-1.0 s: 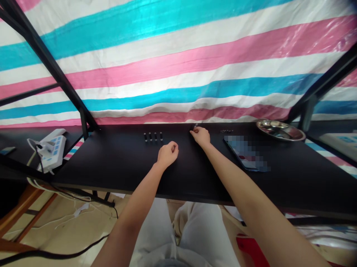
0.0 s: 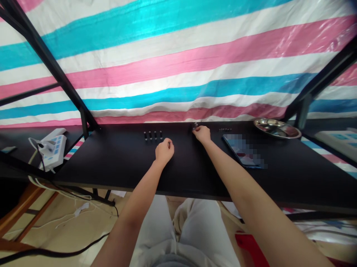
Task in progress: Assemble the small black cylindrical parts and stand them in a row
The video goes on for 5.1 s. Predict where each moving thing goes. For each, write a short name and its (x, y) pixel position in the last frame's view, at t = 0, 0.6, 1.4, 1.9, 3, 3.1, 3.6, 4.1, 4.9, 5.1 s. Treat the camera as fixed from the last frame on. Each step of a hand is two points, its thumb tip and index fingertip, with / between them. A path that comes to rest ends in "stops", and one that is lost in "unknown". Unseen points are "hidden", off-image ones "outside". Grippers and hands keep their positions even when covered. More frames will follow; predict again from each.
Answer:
small black cylinder: (161, 135) (168, 137) (178, 139) (180, 141) (177, 144) (177, 144) (180, 143) (178, 144) (178, 141) (177, 146)
left hand: (171, 144)/(172, 143) (166, 141)/(160, 128) (176, 138)/(177, 138) (176, 143)/(177, 141) (171, 141)/(173, 147) (171, 141)/(174, 148) (175, 143)/(176, 145) (172, 141)/(173, 150) (177, 144)/(176, 146) (175, 145)/(177, 146)
right hand: (194, 132)/(194, 131) (192, 137)/(193, 133) (183, 138)/(181, 138) (187, 138)/(185, 137) (184, 141)/(184, 139) (184, 140)/(184, 139) (185, 140)/(184, 141) (185, 141)/(183, 141) (181, 146)/(179, 144) (179, 149)/(177, 147)

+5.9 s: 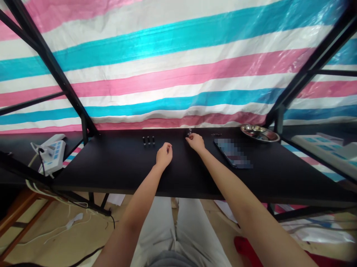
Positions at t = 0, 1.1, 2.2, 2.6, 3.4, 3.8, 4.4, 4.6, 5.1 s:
small black cylinder: (153, 140) (153, 140) hidden hidden (172, 144) (168, 142) (165, 140) (164, 141) (173, 146)
small silver-tipped insert: hidden hidden hidden hidden hidden (176, 144) (174, 145) (183, 142) (191, 140)
left hand: (170, 148)/(172, 147) (170, 149)/(172, 147) (156, 140)/(152, 134) (157, 140)/(156, 139) (173, 145)/(172, 144) (172, 142)/(170, 143) (169, 140)/(167, 142) (169, 142)/(166, 142) (175, 149)/(174, 147)
right hand: (187, 138)/(188, 139) (189, 139)/(190, 139) (182, 146)/(179, 144) (182, 146)/(179, 144) (177, 145)/(175, 144) (179, 144)/(177, 144) (177, 149)/(177, 148) (185, 146)/(183, 145) (191, 142)/(191, 144)

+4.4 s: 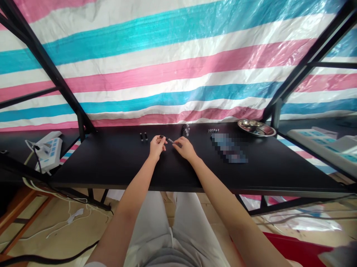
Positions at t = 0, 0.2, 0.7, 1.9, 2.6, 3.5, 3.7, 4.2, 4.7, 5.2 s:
small black cylinder: (161, 136) (161, 137) (169, 142) (176, 143) (183, 137) stops
small black cylinder: (146, 136) (146, 136) (146, 136) (146, 136) (146, 136) (146, 136) (146, 136) (146, 136) (149, 137) (153, 138)
small silver-tipped insert: (171, 141) (180, 138) (188, 136) stops
left hand: (166, 136)/(163, 138) (165, 138)/(163, 138) (172, 145)/(170, 143) (178, 145)/(177, 144) (184, 138)/(183, 138) (180, 140)/(177, 140) (171, 142)/(170, 141) (159, 142)/(153, 133) (152, 139)/(144, 132) (153, 140)/(154, 138)
right hand: (174, 144)/(174, 144) (181, 142)/(180, 141) (188, 138)/(188, 139) (188, 142)/(190, 139) (187, 143)/(188, 142) (187, 143)/(187, 142) (187, 143)/(187, 143) (183, 145)/(183, 145) (177, 146)/(177, 147) (177, 147)/(177, 148)

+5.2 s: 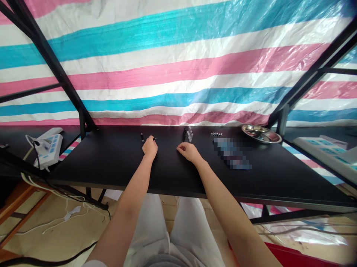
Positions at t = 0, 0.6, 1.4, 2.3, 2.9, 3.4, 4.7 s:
small black cylinder: (154, 139) (166, 141) (169, 142) (169, 140) (164, 139) (169, 141) (185, 141)
small silver-tipped insert: hidden (171, 145) (173, 146) (174, 145) (190, 140) stops
left hand: (154, 141)/(155, 139) (168, 143)/(169, 142) (172, 142)/(172, 143) (174, 143)/(170, 143) (169, 140)/(166, 142) (173, 144)/(170, 144) (186, 144)/(185, 142)
right hand: (178, 149)/(178, 150) (177, 149)/(176, 150) (176, 146)/(174, 147) (175, 148)/(174, 147) (190, 143)/(190, 144) (190, 142)/(191, 144) (190, 146)/(190, 148)

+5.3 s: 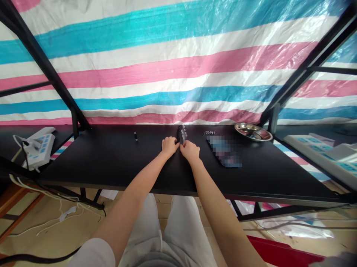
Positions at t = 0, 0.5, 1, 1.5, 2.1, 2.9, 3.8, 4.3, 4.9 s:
small black cylinder: (136, 136) (136, 136) (135, 137) (136, 136) (159, 142) (156, 141) (178, 142) (175, 145) (175, 142)
small silver-tipped insert: hidden hidden hidden hidden (163, 143) (164, 146) (184, 143) stops
left hand: (179, 143)/(177, 142) (159, 144)/(154, 134) (143, 137)/(128, 136) (143, 136)/(140, 133) (160, 144)/(161, 141) (160, 142)/(159, 143) (181, 144)/(178, 145) (177, 148)/(175, 143) (174, 146)/(177, 143)
right hand: (181, 145)/(182, 147) (174, 145)/(176, 148) (170, 148)/(172, 151) (170, 148)/(172, 151) (165, 146)/(163, 143) (170, 149)/(169, 149) (184, 146)/(185, 146) stops

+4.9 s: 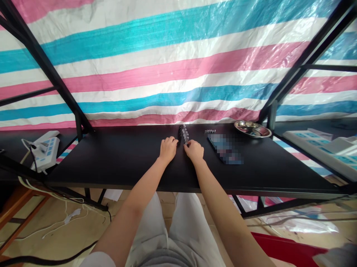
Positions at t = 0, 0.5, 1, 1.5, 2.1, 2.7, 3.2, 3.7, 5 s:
small black cylinder: (177, 141) (163, 142) (162, 142) (166, 141) (167, 144) (166, 146) (164, 143) (135, 137) (130, 140)
small silver-tipped insert: (186, 142) (185, 142) (173, 143) (173, 144) (171, 145) hidden hidden hidden hidden
left hand: (176, 145)/(179, 142) (163, 143)/(164, 142) (164, 142)/(164, 142) (165, 143)/(168, 138) (167, 145)/(170, 142) (169, 148)/(168, 147) (166, 146)/(164, 147) (137, 139)/(136, 140) (133, 144)/(131, 144)
right hand: (186, 145)/(187, 144) (184, 145)/(184, 146) (175, 147)/(175, 148) (175, 147)/(175, 149) (174, 148)/(175, 150) (171, 148)/(171, 150) (169, 150)/(167, 148) (170, 148)/(168, 146) (185, 143)/(187, 142)

